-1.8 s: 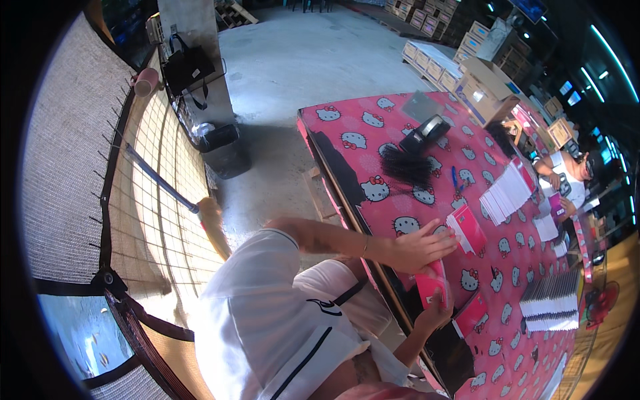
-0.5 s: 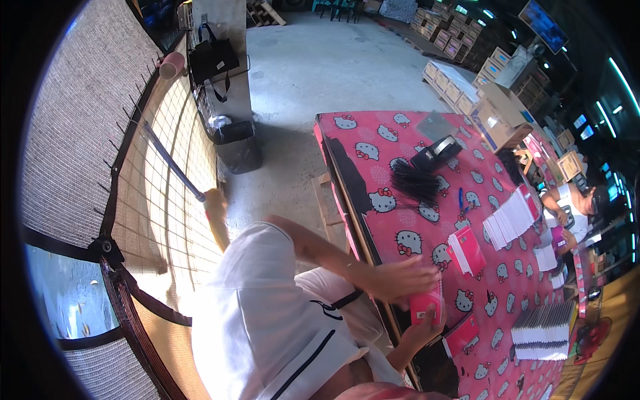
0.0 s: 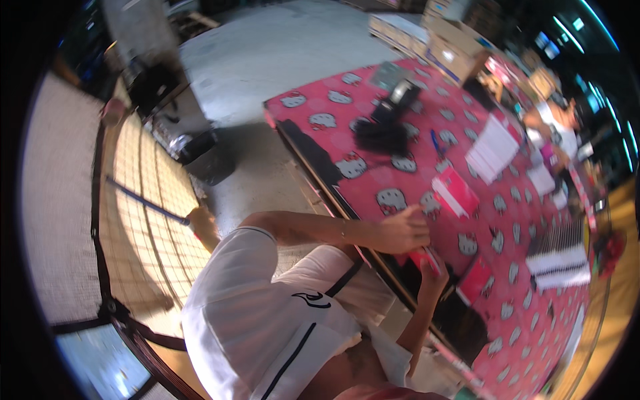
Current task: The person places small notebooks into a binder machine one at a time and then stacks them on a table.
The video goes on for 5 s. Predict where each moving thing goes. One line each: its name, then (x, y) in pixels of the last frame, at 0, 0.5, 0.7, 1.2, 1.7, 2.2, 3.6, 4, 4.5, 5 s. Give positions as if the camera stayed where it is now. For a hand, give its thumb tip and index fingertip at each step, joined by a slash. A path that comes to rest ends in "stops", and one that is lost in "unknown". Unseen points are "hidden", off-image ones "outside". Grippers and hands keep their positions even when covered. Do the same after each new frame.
small pink notebook: (425, 260) (415, 246) (420, 256) (423, 261) (422, 261) (466, 257) (476, 280) stops
short stack of pink notebooks: (455, 192) (455, 192) (455, 192) (455, 192) (455, 192) (455, 192) (452, 199) (442, 196) (455, 206) (465, 215)
left hand: (410, 258)/(434, 237) (405, 275)/(429, 245) (414, 270)/(437, 241) (423, 265)/(437, 252) (423, 263)/(432, 258) (456, 255)/(465, 252) (447, 185)/(438, 183) (435, 176)/(428, 164) (455, 193)/(458, 189) (452, 211)/(459, 207)
right hand: (423, 260)/(428, 251) (414, 261)/(420, 249) (414, 259)/(418, 249) (415, 261)/(421, 250) (432, 273)/(432, 268) (465, 283)/(478, 278) (449, 219)/(466, 211) (461, 224)/(467, 224) (422, 206)/(437, 207) (450, 239)/(468, 237)

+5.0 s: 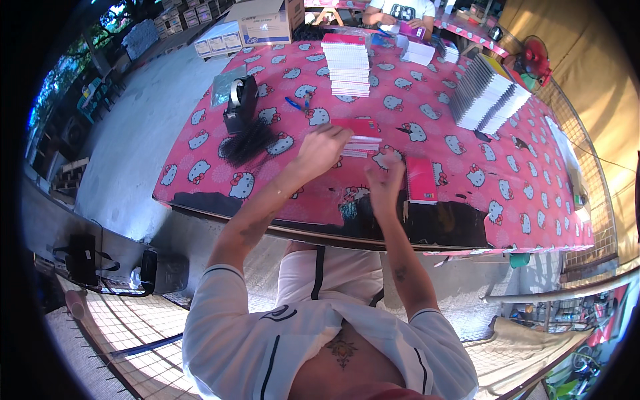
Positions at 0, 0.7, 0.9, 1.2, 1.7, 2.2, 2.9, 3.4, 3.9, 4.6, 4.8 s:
small pink notebook: (355, 128) (351, 188) (351, 190) (349, 188) (348, 188) (349, 190) (347, 202) (348, 205) (352, 203) (338, 200) (339, 200)
left hand: (345, 147)/(349, 137) (329, 189)/(333, 166) (273, 162)/(269, 148) (270, 160)/(267, 150) (274, 150)/(280, 153) (311, 181)/(311, 173) (326, 198)/(328, 184) (341, 211)/(324, 175) (346, 223)/(337, 188) (353, 228)/(343, 192) (358, 227)/(349, 190)
right hand: (365, 168)/(380, 153) (354, 192)/(357, 180) (360, 195)/(359, 187) (356, 194)/(353, 182) (355, 194)/(352, 183) (357, 195)/(354, 184) (358, 205)/(354, 195) (354, 205)/(352, 192) (352, 202)/(350, 191) (349, 206)/(345, 192) (347, 206)/(344, 192)

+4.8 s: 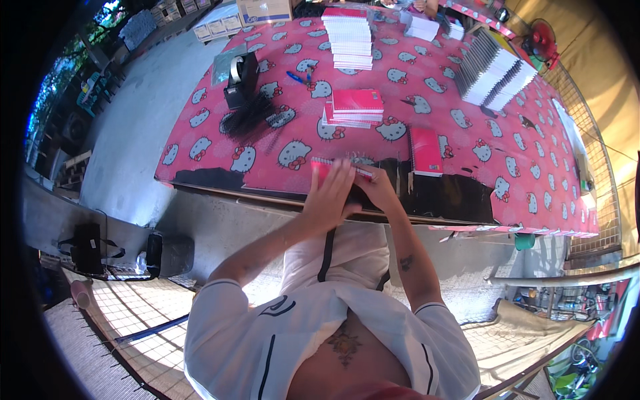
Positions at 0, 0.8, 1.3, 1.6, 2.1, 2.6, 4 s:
small pink notebook: (342, 172) (356, 174) (354, 176) (354, 171) (402, 130) (412, 118) (427, 151)
left hand: (361, 199)/(352, 160) (359, 173)/(360, 162) (353, 176)/(358, 166) (355, 179)/(357, 166) (384, 145)/(385, 127) (409, 146)/(414, 129) (367, 118)/(369, 106)
right hand: (351, 177)/(347, 163) (351, 179)/(351, 165) (371, 173)/(368, 169) (361, 172)/(368, 167) (424, 147)/(427, 136) (438, 149)/(443, 142) (440, 153)/(450, 147)

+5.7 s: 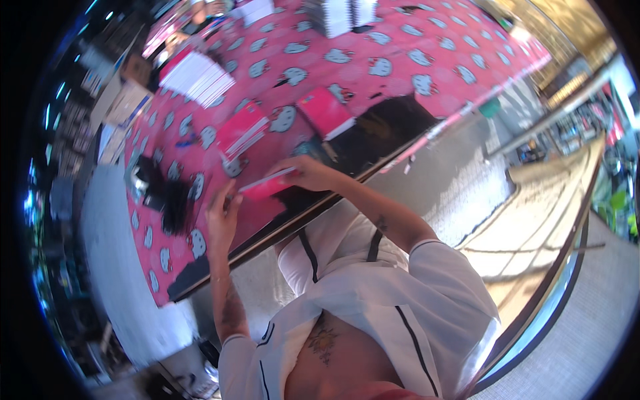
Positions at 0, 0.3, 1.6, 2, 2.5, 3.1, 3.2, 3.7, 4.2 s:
small pink notebook: (268, 184) (265, 190) (273, 185) (271, 193) (270, 191) (270, 192) (270, 189) (273, 189) (282, 187)
left hand: (239, 197)/(234, 186) (238, 200)/(235, 190) (270, 200)/(250, 184) (261, 192)/(255, 186) (284, 195)/(250, 174) (302, 200)/(274, 171) (310, 209)/(283, 179) (282, 184)/(277, 177) (282, 184)/(280, 172)
right hand: (282, 182)/(268, 174) (279, 189)/(266, 180) (279, 185)/(266, 173) (282, 189)/(270, 179) (284, 188)/(270, 179) (287, 189)/(275, 180) (288, 188)/(276, 180) (296, 176)/(288, 168) (300, 164)/(298, 154)

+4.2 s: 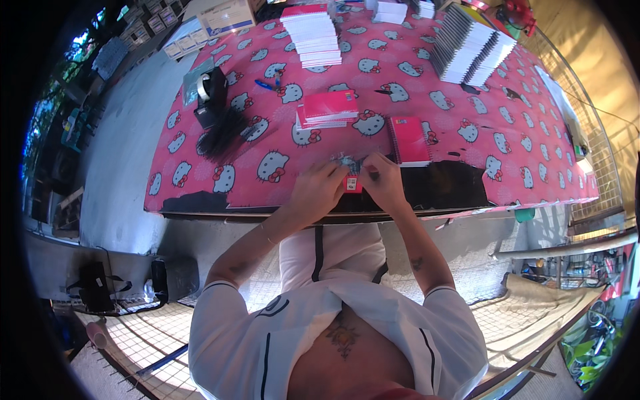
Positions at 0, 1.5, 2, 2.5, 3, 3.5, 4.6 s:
small pink notebook: (347, 183) (406, 138) stops
small pink notebook: (330, 104) (330, 104) (330, 104) (330, 104) (330, 104) (330, 104) (342, 169)
left hand: (341, 179)/(347, 168) outside (135, 388)/outside (127, 364)/(121, 380) (132, 368)/(124, 385) (267, 192)/(292, 154) (276, 140)/(273, 132)

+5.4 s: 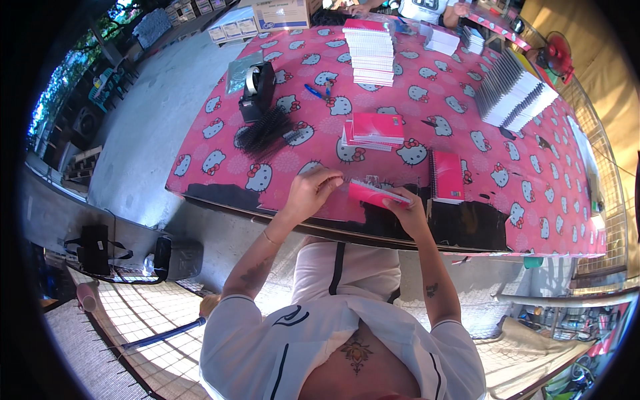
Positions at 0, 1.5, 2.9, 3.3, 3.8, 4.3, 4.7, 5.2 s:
left hand: (339, 182)/(339, 172) (366, 186)/(366, 178) (385, 230)/(380, 190) (392, 216)/(384, 175) (381, 211)/(384, 182) (381, 200)/(383, 183) (379, 197)/(382, 190) (378, 201)/(379, 192)
right hand: (384, 200)/(385, 192) (379, 199)/(378, 189) (373, 205)/(373, 191) (376, 199)/(375, 185) (373, 201)/(372, 188) (371, 201)/(373, 187) (397, 205)/(397, 192) (391, 205)/(398, 200)

